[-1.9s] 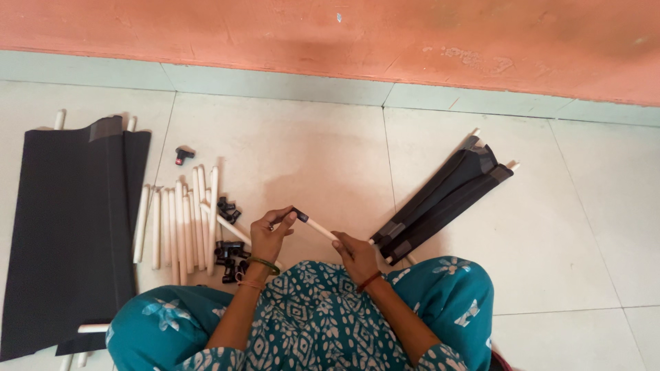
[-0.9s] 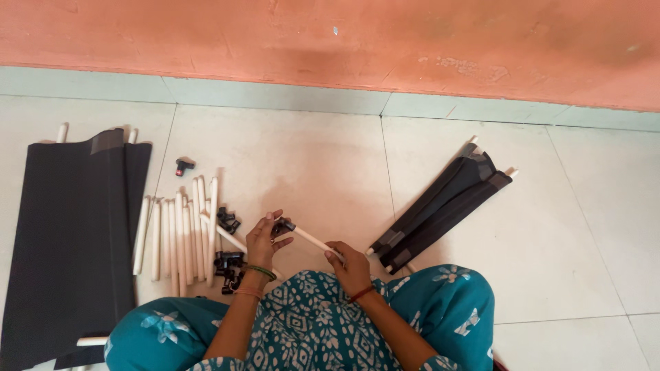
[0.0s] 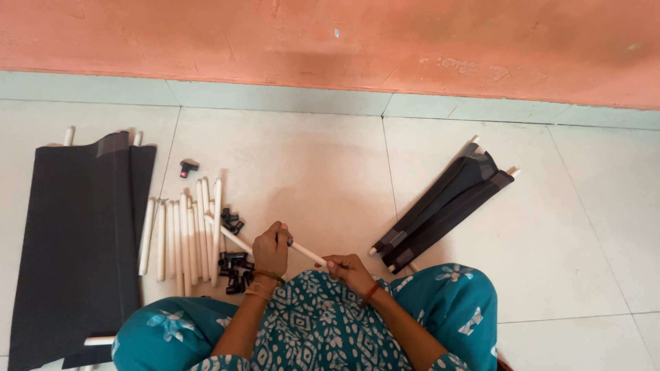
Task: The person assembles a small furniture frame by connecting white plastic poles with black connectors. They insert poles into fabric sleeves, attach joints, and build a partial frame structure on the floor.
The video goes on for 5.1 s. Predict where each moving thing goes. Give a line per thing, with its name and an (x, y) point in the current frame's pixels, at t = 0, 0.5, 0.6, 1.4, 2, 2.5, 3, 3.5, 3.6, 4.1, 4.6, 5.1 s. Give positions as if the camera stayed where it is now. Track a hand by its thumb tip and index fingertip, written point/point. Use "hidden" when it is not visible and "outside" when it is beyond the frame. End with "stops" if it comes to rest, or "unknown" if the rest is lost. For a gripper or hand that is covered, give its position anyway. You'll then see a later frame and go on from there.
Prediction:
short white plastic pole: (312, 256) (323, 246) (327, 245) stops
black plastic connector: (287, 239) (295, 221) (301, 217) (308, 213) stops
short white plastic pole: (161, 241) (161, 241) (161, 241) (161, 241) (169, 223) (168, 225) (170, 222) (296, 209) (317, 221) (351, 233) (346, 231) (344, 236)
left hand: (283, 223)/(288, 238) (275, 211)/(265, 207) (250, 209)/(242, 206) (168, 245)/(167, 250) (168, 246)/(166, 253) (168, 249)/(163, 251) (171, 242)/(165, 241) (274, 222)/(272, 210) (298, 228)/(296, 218) (271, 248)/(278, 237) (237, 231)/(234, 225) (242, 246)/(241, 233)
right hand: (327, 262)/(317, 266) (331, 254)/(326, 250) (333, 253)/(330, 248) (340, 260)/(338, 242) (343, 260)/(339, 243) (340, 259)/(337, 244) (341, 259)/(339, 244) (333, 250)/(333, 237) (330, 247)/(331, 235) (359, 230)/(352, 231) stops

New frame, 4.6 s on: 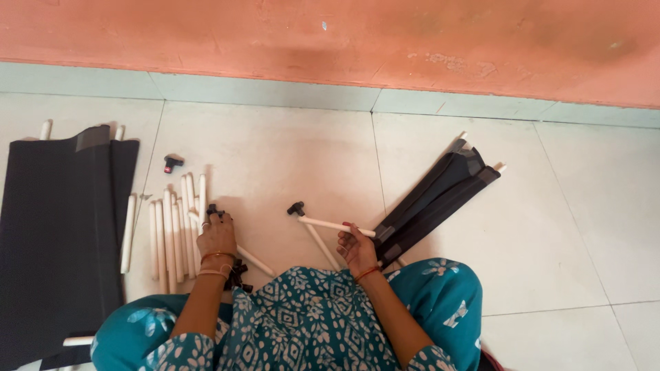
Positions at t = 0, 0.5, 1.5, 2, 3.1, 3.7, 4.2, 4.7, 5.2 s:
short white plastic pole: (336, 227) (334, 231) (332, 231) (331, 231) (318, 227) (316, 230) (315, 231) (310, 233) (306, 238)
left hand: (228, 228)/(224, 222) (233, 243)/(232, 230) (261, 215)/(260, 215) (273, 222)/(264, 216) (256, 208)/(263, 205) (257, 209)/(263, 212) (259, 211)/(265, 211) (256, 206)/(281, 213) (250, 209)/(278, 227)
right hand: (355, 226)/(345, 225) (352, 226)/(342, 227) (349, 227)/(339, 227) (349, 227)/(339, 227) (339, 234)/(328, 226) (333, 237)/(325, 228) (335, 235)/(325, 229) (334, 235)/(320, 230) (323, 242)/(318, 240)

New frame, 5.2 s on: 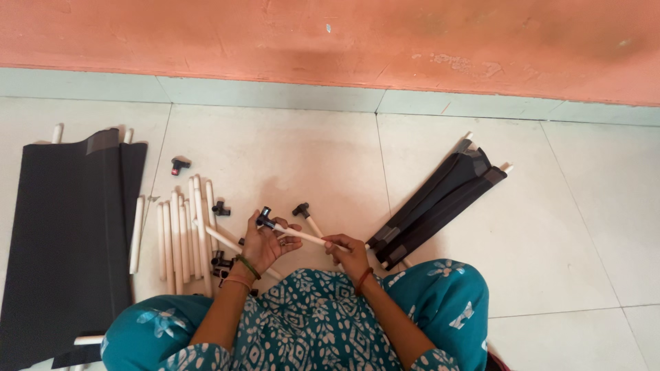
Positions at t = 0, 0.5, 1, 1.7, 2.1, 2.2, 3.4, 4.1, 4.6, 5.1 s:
short white plastic pole: (310, 238) (304, 242) (304, 242) (303, 253) (312, 239) (313, 238) (307, 241) stops
black plastic connector: (265, 218) (265, 218) (266, 229) (272, 230) (274, 220) (276, 214) (280, 211) (288, 205) stops
left hand: (256, 209)/(283, 228) (261, 208)/(287, 215) (255, 211)/(273, 226) (260, 209)/(278, 228) (258, 205)/(279, 209) (264, 206)/(280, 205) (281, 214)/(280, 200) (306, 245)/(300, 227) (264, 234)/(262, 223) (220, 232)/(211, 221)
right hand: (328, 242)/(323, 240) (323, 250)/(320, 259) (322, 250)/(320, 241) (321, 259)/(315, 274) (326, 246)/(328, 244) (326, 245)/(328, 244) (324, 250)/(315, 261) (316, 262)/(316, 242) (326, 260)/(323, 251) (328, 261)/(323, 251)

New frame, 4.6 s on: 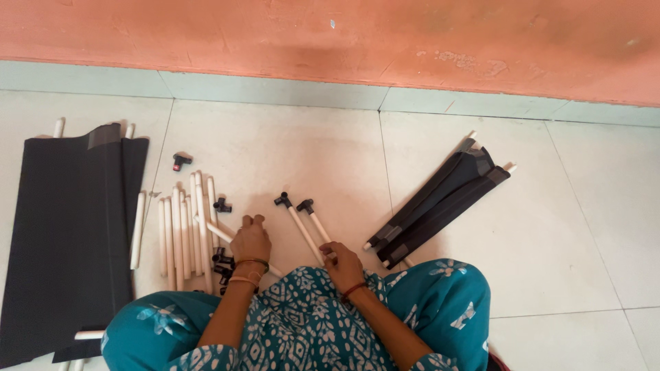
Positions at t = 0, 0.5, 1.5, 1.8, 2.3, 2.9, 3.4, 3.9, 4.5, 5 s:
short white plastic pole: (137, 231) (137, 231) (140, 223) (139, 224) (142, 216) (146, 204) (165, 194) (196, 189) (194, 188) (217, 171)
black connector with red sticker: (180, 161) (180, 161) (180, 161) (180, 161) (180, 161) (180, 161) (180, 161) (197, 156) (216, 158) (240, 160)
long white plastic pole: (203, 231) (203, 231) (203, 231) (203, 231) (203, 231) (203, 231) (203, 231) (203, 231) (203, 231) (218, 237)
left hand: (263, 231)/(262, 220) (218, 228)/(210, 217) (166, 231)/(137, 225) (168, 233)/(150, 240) (172, 237)/(146, 235) (161, 219)/(143, 219) (170, 203)/(158, 193) (193, 201)/(194, 189) (189, 199)/(191, 184) (208, 191)/(212, 173)

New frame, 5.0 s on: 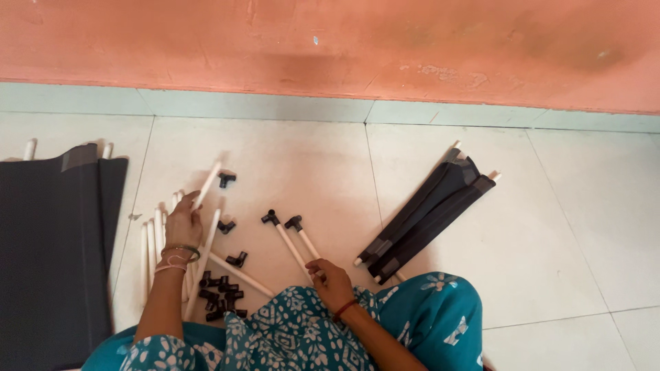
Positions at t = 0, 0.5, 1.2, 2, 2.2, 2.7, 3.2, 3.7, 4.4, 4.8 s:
short white plastic pole: (202, 193) (221, 204) (329, 256) (322, 262) (322, 263) (321, 265) (322, 265) (319, 266) stops
black connector with red sticker: (226, 179) (250, 195) (251, 218) (254, 216) (255, 222) (259, 239) (275, 230) (276, 234) (285, 242) (282, 238)
left hand: (194, 212)/(197, 193) (197, 226)/(215, 202) (314, 284)/(319, 263) (253, 245)/(258, 216) (258, 241)/(257, 231) (265, 240)/(263, 234) (267, 231)/(273, 220) (269, 232)/(276, 221) (278, 247)/(281, 219) (280, 243)/(274, 216)
right hand: (317, 275)/(309, 265) (317, 275)/(310, 265) (325, 254)/(316, 264) (315, 261)/(312, 265) (315, 262)/(312, 266) (315, 263)/(312, 268) (314, 265)/(312, 268) (311, 266)/(310, 271) (306, 269)/(308, 275) (306, 269)/(309, 275)

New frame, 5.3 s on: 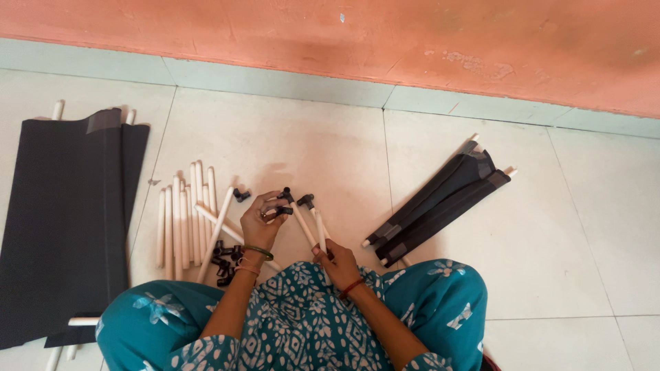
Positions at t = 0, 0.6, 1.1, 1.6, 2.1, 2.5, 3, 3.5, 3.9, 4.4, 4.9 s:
short white plastic pole: (323, 245) (316, 241) (316, 238) (312, 242) (315, 241) (316, 236) (312, 237) (312, 235) (315, 239) (316, 228) (319, 230)
black connector with red sticker: (283, 211) (282, 207) (284, 210) (282, 217) (292, 216) (287, 210) (290, 211) (284, 215) (289, 215) (296, 201) (294, 199)
left hand: (287, 215)/(281, 192) (276, 209)/(273, 192) (277, 206)/(280, 198) (280, 208)/(283, 210) (290, 211)/(293, 208) (281, 207)/(282, 203) (281, 206)/(289, 199) (279, 206)/(282, 209) (287, 211)/(290, 206) (279, 208)/(276, 197) (263, 217)/(263, 206)
right hand: (314, 247)/(316, 255) (315, 246)/(316, 252) (320, 244)/(316, 241) (316, 250)/(315, 242) (318, 247)/(319, 240) (323, 244)/(324, 239) (324, 247)/(315, 252) (324, 244)/(324, 237) (328, 247)/(322, 250) (328, 243)/(322, 241) (333, 252)/(330, 230)

